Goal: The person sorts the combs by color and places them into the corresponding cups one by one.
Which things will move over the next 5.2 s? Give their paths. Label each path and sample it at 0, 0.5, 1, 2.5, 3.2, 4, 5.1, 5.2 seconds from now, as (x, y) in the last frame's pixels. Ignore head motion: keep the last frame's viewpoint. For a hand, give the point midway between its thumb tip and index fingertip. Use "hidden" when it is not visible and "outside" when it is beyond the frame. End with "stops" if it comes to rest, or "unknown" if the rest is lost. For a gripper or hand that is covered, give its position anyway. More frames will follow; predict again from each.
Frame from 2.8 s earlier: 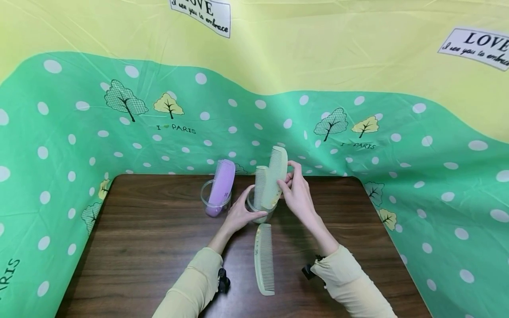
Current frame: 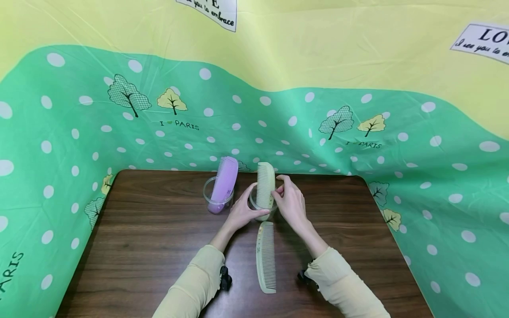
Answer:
right hand: (283, 184) (287, 188) (292, 196) (284, 224) (279, 237) (271, 246) (270, 253) (271, 253)

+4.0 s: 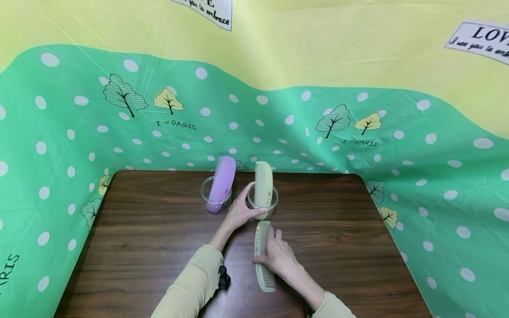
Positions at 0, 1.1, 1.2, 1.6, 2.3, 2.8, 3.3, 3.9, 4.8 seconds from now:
light green comb: (263, 256) (262, 256) (262, 257) (263, 260) (265, 262) (267, 259) (267, 249) (266, 232) (266, 209)
right hand: (269, 245) (268, 251) (269, 252) (269, 255) (272, 256) (275, 254) (274, 242) (274, 226) (277, 206)

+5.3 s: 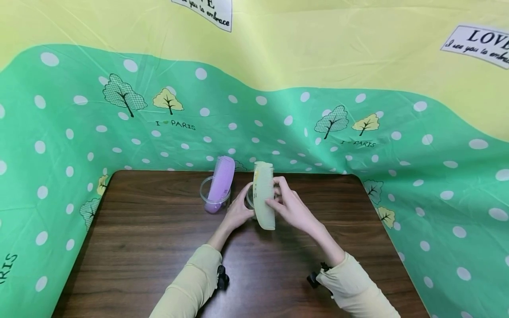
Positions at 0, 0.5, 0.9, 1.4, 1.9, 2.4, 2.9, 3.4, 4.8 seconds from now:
light green comb: (264, 196) (264, 184) (263, 178) (263, 178) (262, 183) (260, 186) stops
right hand: (275, 193) (275, 182) (275, 173) (275, 173) (273, 178) (272, 183) (272, 187) (273, 188) (277, 187)

